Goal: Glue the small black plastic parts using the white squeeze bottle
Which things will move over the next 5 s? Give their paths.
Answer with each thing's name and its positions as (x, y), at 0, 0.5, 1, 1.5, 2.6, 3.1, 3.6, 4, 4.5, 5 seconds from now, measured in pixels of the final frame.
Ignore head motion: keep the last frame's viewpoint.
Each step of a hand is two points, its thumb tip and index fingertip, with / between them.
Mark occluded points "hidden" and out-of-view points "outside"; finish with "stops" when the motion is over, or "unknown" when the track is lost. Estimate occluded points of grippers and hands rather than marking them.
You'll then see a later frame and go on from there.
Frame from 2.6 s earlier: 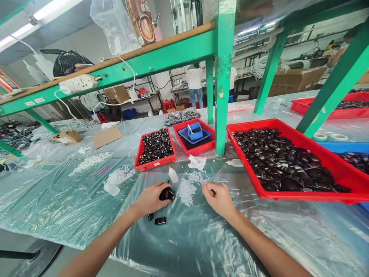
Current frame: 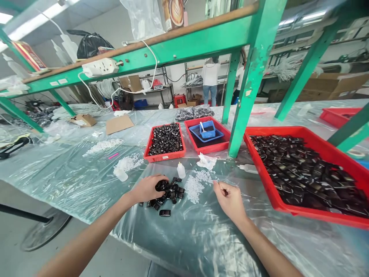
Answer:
white squeeze bottle: (181, 170) (181, 170) (181, 170) (181, 170) (181, 170) (182, 171) (177, 153) (171, 159) (183, 168) (185, 168)
handful of black plastic parts: hidden hidden hidden (168, 145) (170, 182) (168, 191) hidden hidden hidden hidden
small black plastic part: hidden hidden hidden hidden hidden hidden hidden (180, 191) (234, 182) (225, 176)
left hand: (163, 192)/(169, 182) (167, 167)/(170, 162) unknown
right hand: (215, 182)/(228, 195) (213, 183)/(226, 196) (215, 182)/(227, 195) (216, 181)/(228, 194) (217, 179)/(228, 192) (212, 184)/(224, 196) (180, 188)/(185, 192) (179, 189)/(181, 191) (228, 180)/(229, 181) (225, 179)/(222, 174)

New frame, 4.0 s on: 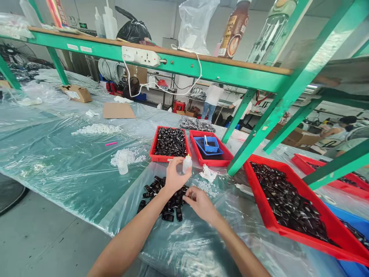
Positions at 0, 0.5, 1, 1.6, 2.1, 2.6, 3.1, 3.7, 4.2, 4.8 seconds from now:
white squeeze bottle: (187, 165) (197, 175) stops
small black plastic part: (186, 196) (233, 198) (229, 191) (221, 189) (221, 189) (215, 192) (208, 197) stops
left hand: (189, 168)/(185, 161) (197, 179)/(193, 172) (199, 177)/(197, 173) (202, 175)/(197, 178) (204, 178)/(200, 181) (204, 180)/(201, 179) (206, 180)/(201, 184) (205, 180)/(195, 186) stops
right hand: (185, 195)/(187, 197) (228, 195)/(229, 196) (229, 194)/(226, 189) (223, 191)/(219, 187) (223, 192)/(220, 189) (216, 194)/(215, 192) (209, 199)/(209, 197) stops

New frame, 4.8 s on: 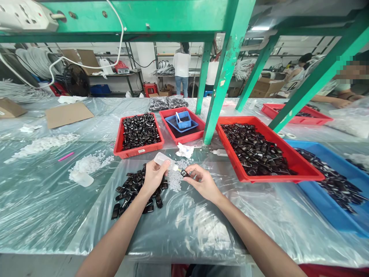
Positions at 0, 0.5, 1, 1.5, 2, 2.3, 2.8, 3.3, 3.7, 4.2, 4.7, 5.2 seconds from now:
white squeeze bottle: (164, 161) (164, 161) (164, 161) (164, 161) (155, 157) (149, 154) (149, 154) (149, 154) (152, 155) (156, 156) (160, 159) (162, 160)
small black plastic part: (184, 173) (185, 174) (185, 174) (185, 173) (196, 186) (195, 186) (195, 187) (195, 187) (195, 187) (195, 187) (195, 187) hidden
small black plastic part: hidden hidden hidden hidden hidden hidden (162, 180) (186, 172) (192, 175) (186, 167) (182, 170) (182, 171)
left hand: (170, 160)/(167, 168) (170, 160)/(168, 167) (170, 160)/(170, 164) (169, 159)/(171, 163) (158, 152)/(159, 160) (148, 147)/(151, 154) (149, 147)/(151, 156) (149, 148)/(151, 156) (153, 149)/(154, 156) (157, 151)/(159, 158) (164, 154)/(164, 162) (168, 158)/(168, 162)
right hand: (183, 177)/(186, 173) (183, 178)/(185, 174) (184, 178)/(185, 173) (185, 177)/(185, 172) (197, 187)/(195, 185) (172, 188)/(170, 185) (165, 187)/(164, 186) (184, 174)/(182, 173) (186, 173)/(188, 177) (185, 170)/(187, 169) (181, 173)/(183, 171) (180, 174)/(182, 173)

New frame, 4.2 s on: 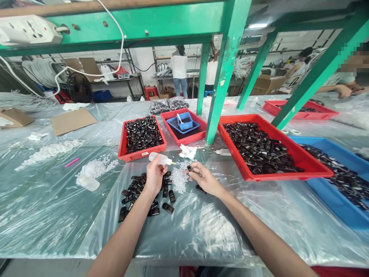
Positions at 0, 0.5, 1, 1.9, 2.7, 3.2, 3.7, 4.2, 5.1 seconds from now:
white squeeze bottle: (160, 158) (164, 161) (166, 162) (166, 162) (166, 163) (167, 164) (166, 163) (165, 161) (160, 158)
small black plastic part: (190, 168) (186, 172) (186, 172) (185, 174) (185, 174) (185, 173) (185, 174) (187, 172) hidden
left hand: (161, 154)/(162, 160) (167, 156)/(168, 164) (172, 159)/(172, 164) (172, 161)/(171, 167) (172, 161)/(172, 166) (175, 164)/(173, 165) (173, 162)/(173, 166) (170, 159)/(171, 163) (162, 155)/(166, 162)
right hand: (189, 171)/(191, 170) (186, 174)/(188, 172) (184, 175)/(186, 175) (184, 177)/(185, 176) (184, 176)/(184, 176) (184, 176)/(184, 175) (184, 176)/(185, 175) (186, 175)/(187, 174) (175, 201)/(169, 196)

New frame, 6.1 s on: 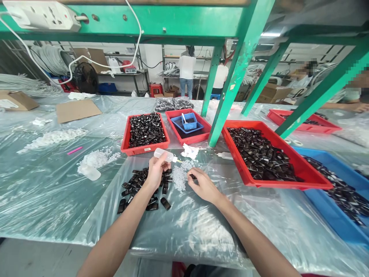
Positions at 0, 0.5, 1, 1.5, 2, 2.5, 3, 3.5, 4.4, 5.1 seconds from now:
white squeeze bottle: (165, 155) (165, 155) (167, 156) (169, 158) (170, 159) (171, 159) (172, 162) (172, 161) (164, 155) (162, 154)
small black plastic part: (194, 178) (193, 170) (190, 169) (189, 169) (189, 170) (189, 170) (189, 170) (189, 171) (199, 170) (200, 183)
left hand: (168, 152)/(170, 159) (168, 152)/(170, 161) (171, 154)/(172, 163) (175, 156)/(175, 162) (177, 158)/(175, 163) (176, 159)/(174, 164) (178, 163)/(178, 163) (177, 161)/(177, 164) (168, 152)/(170, 160) (166, 150)/(168, 159)
right hand: (190, 176)/(188, 181) (193, 171)/(186, 165) (189, 172)/(188, 168) (189, 172)/(187, 168) (189, 173)/(186, 169) (189, 173)/(186, 169) (189, 173)/(187, 171) (189, 173)/(187, 172) (197, 173)/(197, 172) (167, 212)/(161, 203)

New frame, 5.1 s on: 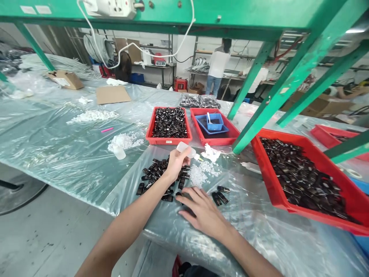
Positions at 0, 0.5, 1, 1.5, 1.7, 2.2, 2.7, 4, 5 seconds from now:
white squeeze bottle: (187, 150) (188, 151) (190, 153) (191, 155) (192, 155) (194, 157) stops
small black plastic part: (180, 199) (212, 173) (216, 171) stops
left hand: (193, 147)/(191, 156) (193, 148)/(191, 156) (194, 150)/(193, 159) (197, 153)/(195, 161) (199, 154)/(196, 161) (201, 157)/(196, 163) (204, 158)/(199, 162) (204, 161)/(201, 162) (203, 158)/(199, 163)
right hand: (182, 207)/(177, 198) (210, 176)/(210, 172) (212, 175)/(213, 165) (212, 176)/(211, 170) (211, 177)/(212, 171) stops

